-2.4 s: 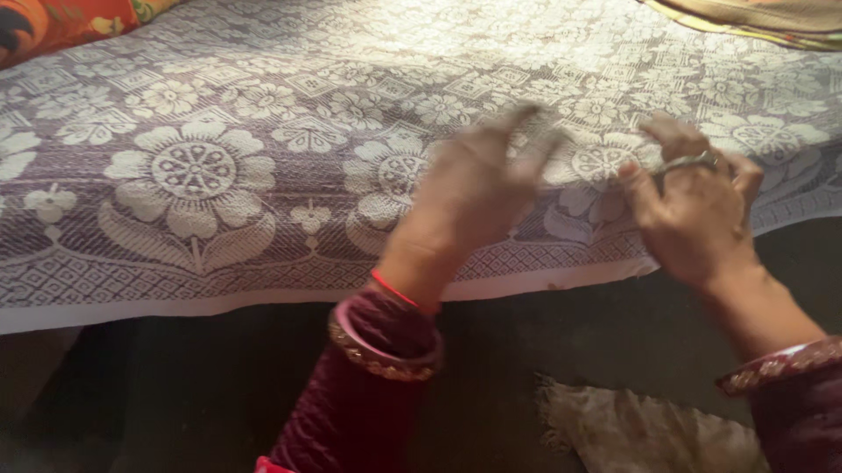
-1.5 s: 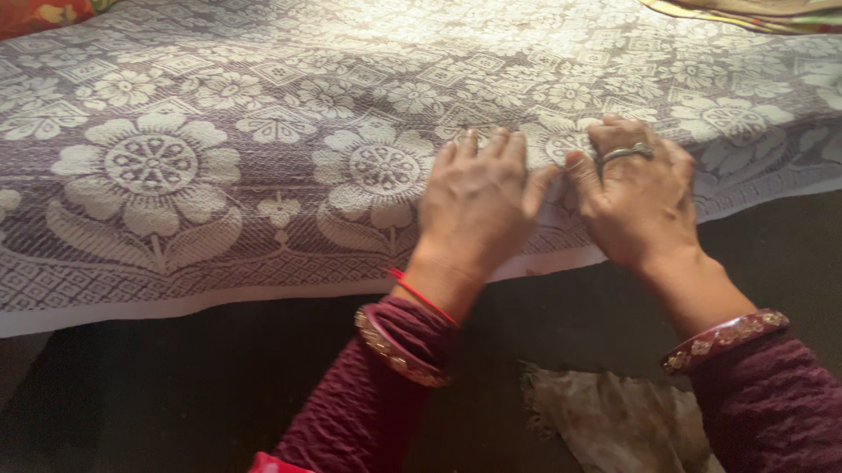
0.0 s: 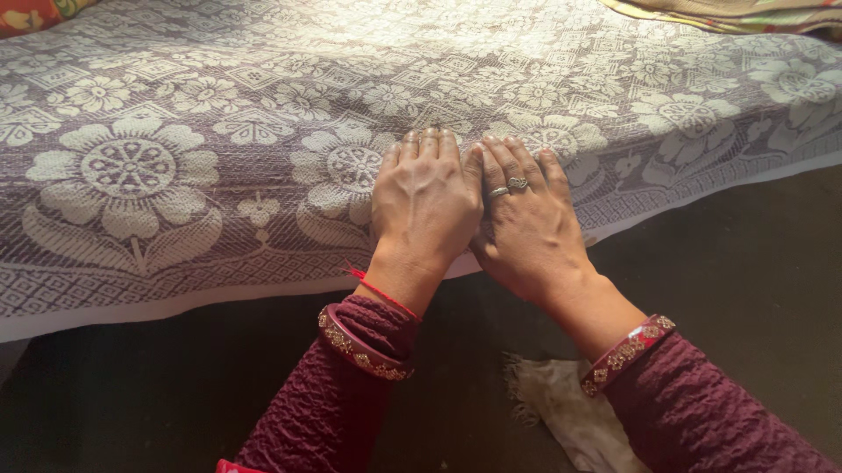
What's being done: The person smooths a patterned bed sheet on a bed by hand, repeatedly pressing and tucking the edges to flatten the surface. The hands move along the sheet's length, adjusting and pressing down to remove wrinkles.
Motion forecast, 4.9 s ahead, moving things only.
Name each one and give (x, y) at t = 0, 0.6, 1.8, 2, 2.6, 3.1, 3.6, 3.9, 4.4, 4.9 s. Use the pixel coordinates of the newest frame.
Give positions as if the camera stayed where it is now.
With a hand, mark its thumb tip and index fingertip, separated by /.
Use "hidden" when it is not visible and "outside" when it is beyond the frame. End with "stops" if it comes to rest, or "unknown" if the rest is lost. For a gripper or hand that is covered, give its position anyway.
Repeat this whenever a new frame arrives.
left hand: (479, 152)/(443, 133) (473, 153)/(448, 153) (475, 169)/(452, 155) (478, 169)/(451, 151) (480, 167)/(455, 158) (423, 139)/(398, 115) (406, 133)/(361, 102) (439, 137)/(383, 135) (500, 131)/(464, 143) (432, 122)/(389, 87)

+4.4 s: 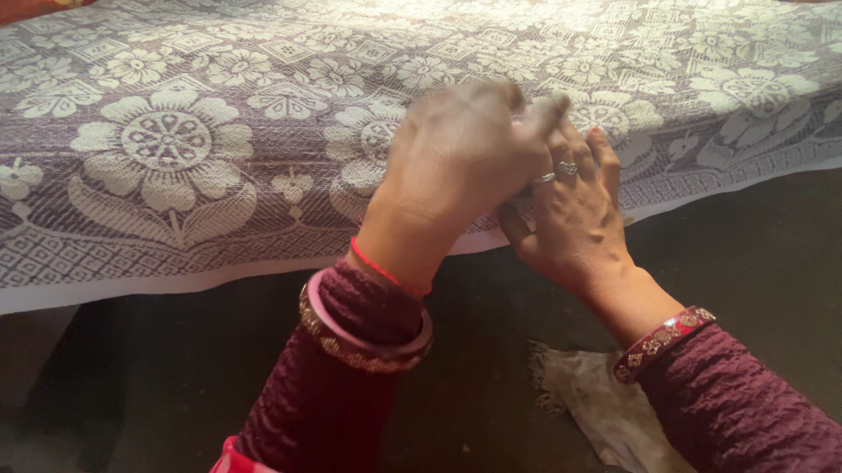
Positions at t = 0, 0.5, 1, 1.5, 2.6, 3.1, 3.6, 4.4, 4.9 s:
left hand: (549, 102)/(505, 118) (470, 97)/(423, 61) (504, 120)/(447, 140) (528, 113)/(477, 155) (477, 110)/(438, 68) (519, 141)/(490, 98) (492, 103)/(461, 93) (474, 105)/(429, 63) (526, 129)/(497, 107)

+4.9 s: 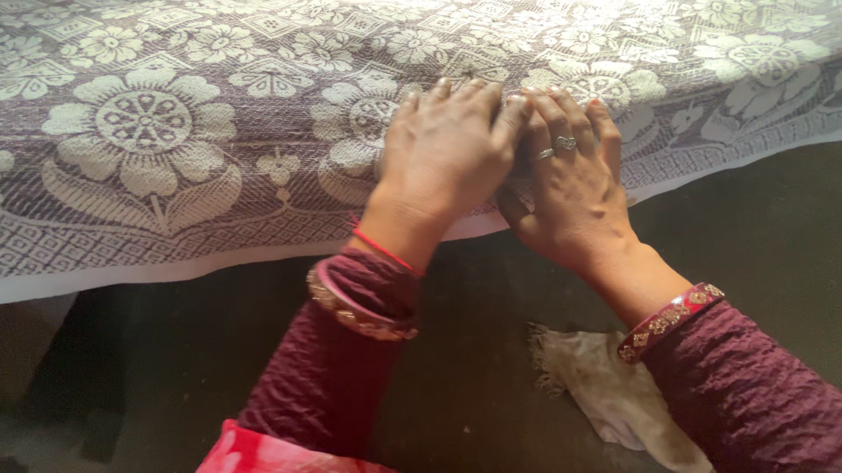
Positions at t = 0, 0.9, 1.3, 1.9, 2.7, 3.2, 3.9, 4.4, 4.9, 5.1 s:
purple and white floral bed sheet: (421, 72) (422, 74) (419, 71) (422, 85) (424, 71) (422, 76) (398, 60) (400, 43) (401, 61) (391, 61)
left hand: (519, 103)/(489, 83) (487, 86)/(438, 52) (501, 98)/(456, 67) (415, 67)/(364, 56) (488, 83)/(475, 72) (452, 75)/(407, 42) (389, 43)/(355, 59) (445, 120)/(420, 85) (214, 60)/(144, 33) (323, 68)/(284, 35)
right hand: (500, 196)/(526, 99) (502, 193)/(520, 98) (505, 199)/(522, 100) (507, 192)/(527, 105) (511, 202)/(528, 103) (509, 201)/(529, 107) (534, 159)/(547, 90) (457, 125)/(467, 95) (460, 90)/(481, 31) (405, 62)/(422, 4)

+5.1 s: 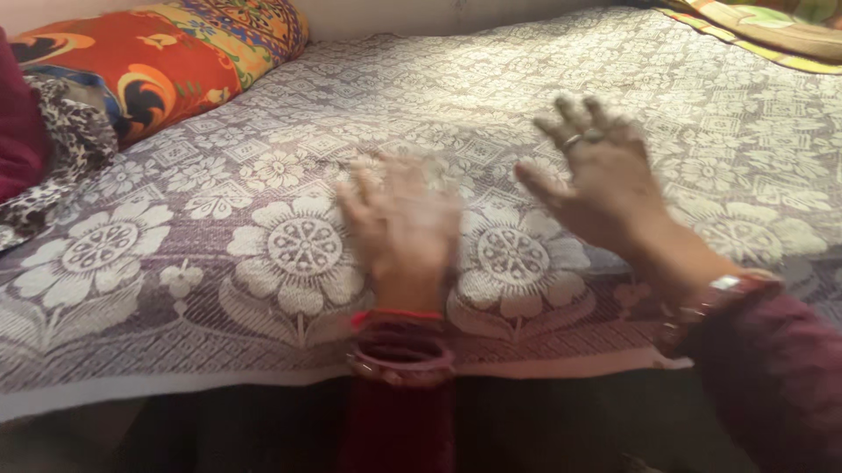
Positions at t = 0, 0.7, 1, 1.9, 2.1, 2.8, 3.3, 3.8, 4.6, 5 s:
purple and white floral bed sheet: (507, 177) (485, 177) (479, 178) (429, 193) (409, 201) (384, 175) (288, 199) (241, 233) (349, 184) (354, 192)
left hand: (443, 186)/(409, 154) (412, 178)/(369, 158) (612, 189)/(568, 153) (455, 239)/(428, 193) (488, 305)/(463, 240) (435, 201)/(410, 177) (280, 227)/(242, 196) (77, 304)/(29, 275) (391, 280)/(360, 226) (410, 328)/(393, 289)
right hand: (521, 180)/(539, 126) (569, 225)/(585, 185) (642, 283)/(632, 244) (497, 255)/(497, 193) (506, 308)/(495, 233) (459, 232)/(471, 179) (348, 252)/(334, 193) (227, 376)/(242, 278) (425, 288)/(433, 243) (430, 371)/(433, 301)

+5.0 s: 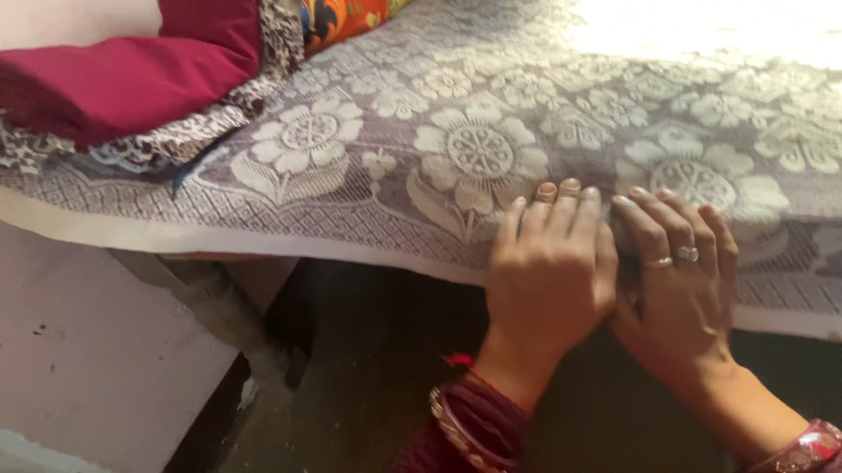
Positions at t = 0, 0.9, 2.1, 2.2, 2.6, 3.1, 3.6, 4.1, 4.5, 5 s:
purple and white floral bed sheet: (572, 99) (566, 127) (569, 149) (572, 151) (578, 140) (585, 122) (594, 114) stops
left hand: (607, 217)/(588, 187) (580, 188)/(556, 140) (589, 192)/(571, 147) (602, 204)/(589, 159) (621, 229)/(616, 181) (631, 238)/(625, 181) (635, 253)/(634, 184) stops
right hand: (605, 261)/(623, 201) (595, 217)/(607, 167) (662, 233)/(678, 194) (653, 242)/(674, 194) (643, 345)/(645, 292) outside outside outside outside outside

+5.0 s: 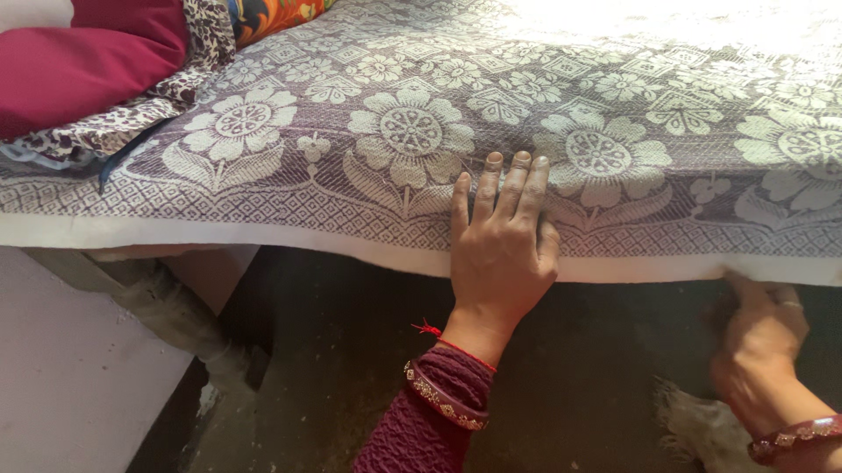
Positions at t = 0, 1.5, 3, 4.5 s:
purple and white floral bed sheet: (513, 102) (513, 107) (507, 108) (530, 114)
right hand: (733, 272)/(737, 277) (829, 270)/(810, 267) (774, 305)/(797, 291) (605, 237)/(596, 260)

